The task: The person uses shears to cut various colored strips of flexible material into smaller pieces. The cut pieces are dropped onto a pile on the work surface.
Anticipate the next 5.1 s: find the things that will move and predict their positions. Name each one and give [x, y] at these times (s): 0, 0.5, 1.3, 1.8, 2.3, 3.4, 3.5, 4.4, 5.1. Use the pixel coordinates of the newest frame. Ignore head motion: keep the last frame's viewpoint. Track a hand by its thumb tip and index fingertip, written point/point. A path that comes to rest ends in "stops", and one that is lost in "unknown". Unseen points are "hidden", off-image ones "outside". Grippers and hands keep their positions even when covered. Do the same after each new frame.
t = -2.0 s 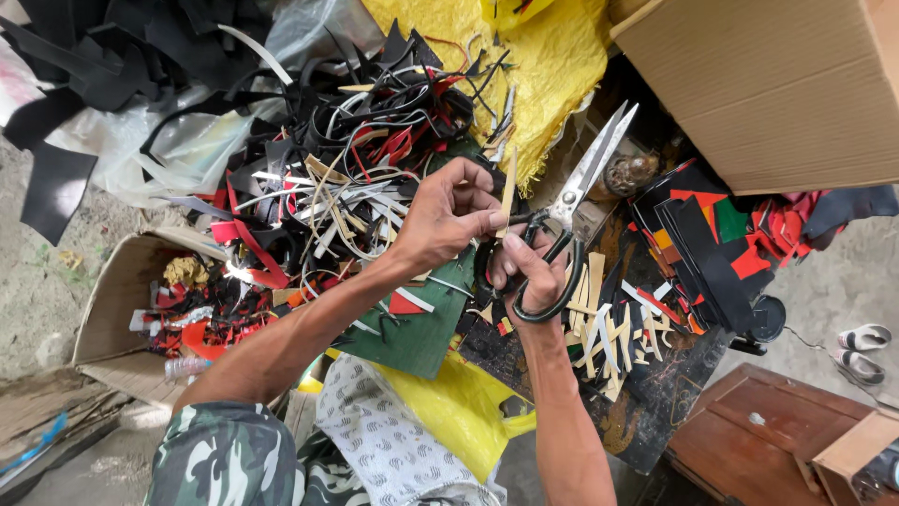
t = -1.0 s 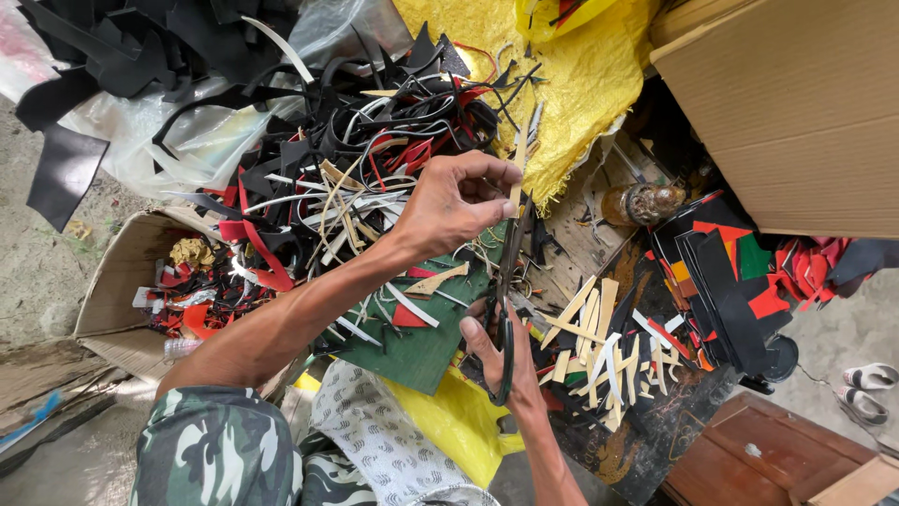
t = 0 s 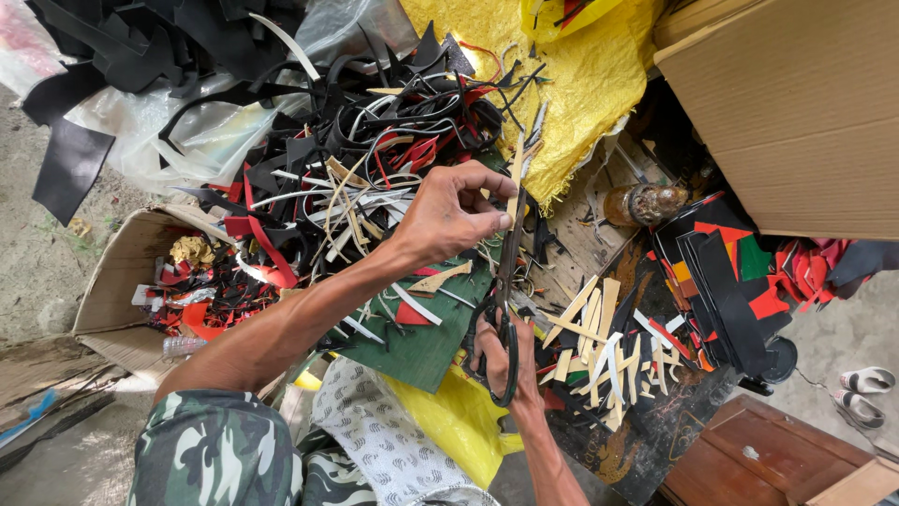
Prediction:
large black-handled shears: [506, 292] [558, 280] [668, 360] [540, 212] [560, 231] [545, 296] [538, 276] [597, 136] [603, 275]
narrow tan strip: [515, 177] [504, 214] hidden hidden hidden hidden hidden hidden hidden
pointed white strip: hidden hidden [468, 164] [485, 187] [511, 222] [632, 357] stops
curved white strip: hidden hidden hidden hidden hidden hidden [480, 150] [503, 201] [566, 387]
left hand: [506, 219]/[510, 196] [497, 248]/[491, 223] [455, 177]/[451, 181] [484, 186]/[483, 186] [489, 157]/[486, 138] [460, 186]/[459, 180] [468, 160]/[466, 156] [473, 207]/[466, 205] [408, 197]/[403, 200]
right hand: [485, 325]/[479, 332] [525, 298]/[512, 311] [631, 368]/[646, 378] [497, 239]/[495, 247] [519, 263]/[518, 267] [524, 313]/[531, 311] [511, 296]/[517, 295] [535, 166]/[536, 171] [575, 303]/[583, 305]

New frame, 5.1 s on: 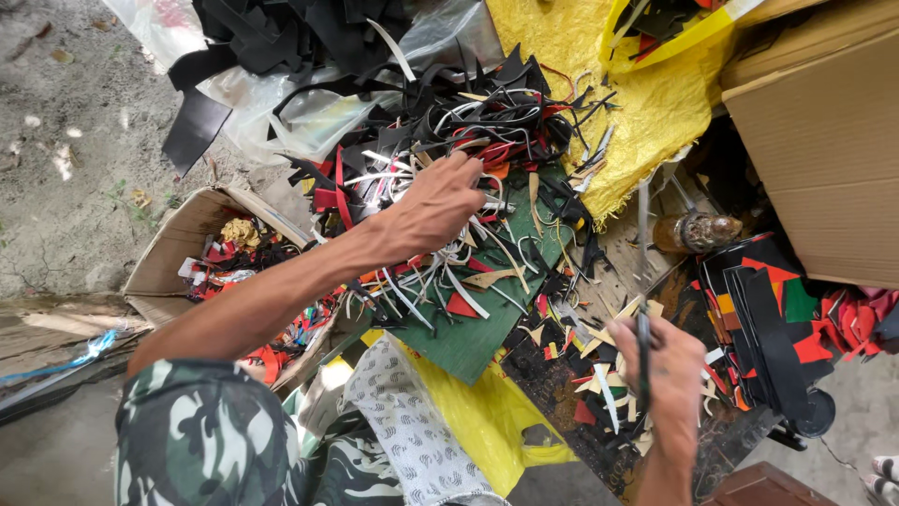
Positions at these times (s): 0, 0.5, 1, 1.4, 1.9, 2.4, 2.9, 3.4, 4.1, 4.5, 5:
large black-handled shears: [643, 302] [495, 220] [592, 211] [623, 199] [615, 223] [574, 284] [567, 305] [541, 303] [523, 332] [552, 308] [542, 302]
triangular tan piece: hidden hidden [536, 220] [562, 202] [537, 198] [527, 179] [534, 180] [558, 229] [538, 266] [529, 252] [535, 217]
left hand: [463, 203]/[458, 205] [462, 165]/[462, 157] [451, 168]/[451, 166] [541, 202]/[538, 168] [528, 202]/[533, 181] [513, 189]/[522, 156] [522, 186]/[525, 152] [551, 231]/[549, 213] [534, 266]/[533, 252] [522, 250]/[519, 241] [531, 225]/[536, 206]
right hand: [612, 325]/[619, 329] [472, 235]/[483, 253] [563, 237]/[563, 240] [588, 219]/[588, 225] [563, 236]/[561, 243] [532, 301]/[532, 308] [535, 332]/[524, 317] [500, 327]/[504, 328] [499, 353]/[496, 375] [526, 322]/[514, 338] [500, 328]/[504, 337]

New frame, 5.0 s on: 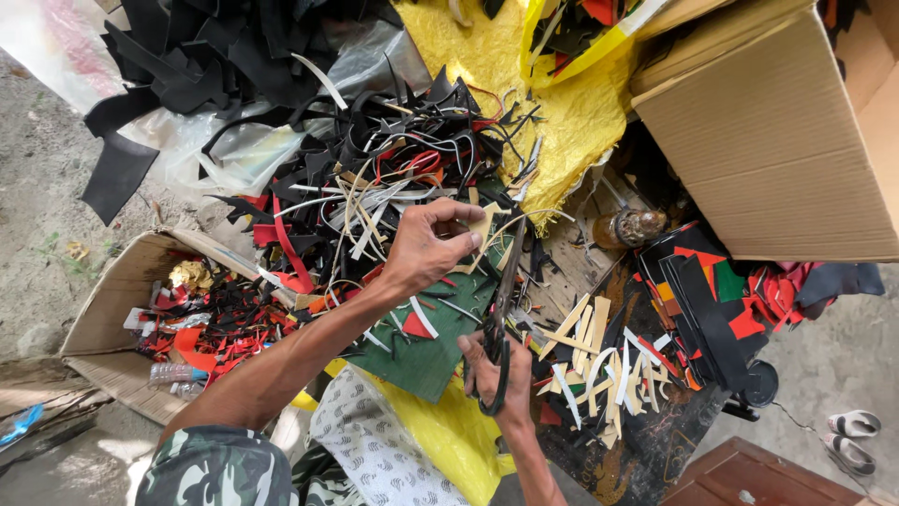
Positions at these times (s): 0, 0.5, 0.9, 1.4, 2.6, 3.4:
large black-handled shears: [500, 309] [494, 318] [495, 315] [489, 325] [658, 334] [576, 354]
triangular tan piece: [482, 228] [493, 230] [499, 260] [492, 271] hidden hidden
left hand: [479, 236]/[482, 218] [489, 239]/[496, 215] [493, 273]/[504, 244] [489, 280]/[499, 251] [528, 333]/[552, 310] [440, 240]/[457, 229]
right hand: [462, 340]/[468, 348] [461, 345]/[462, 344] [461, 340]/[466, 350] [462, 346]/[462, 363] [615, 347]/[614, 374] [546, 360]/[544, 382]

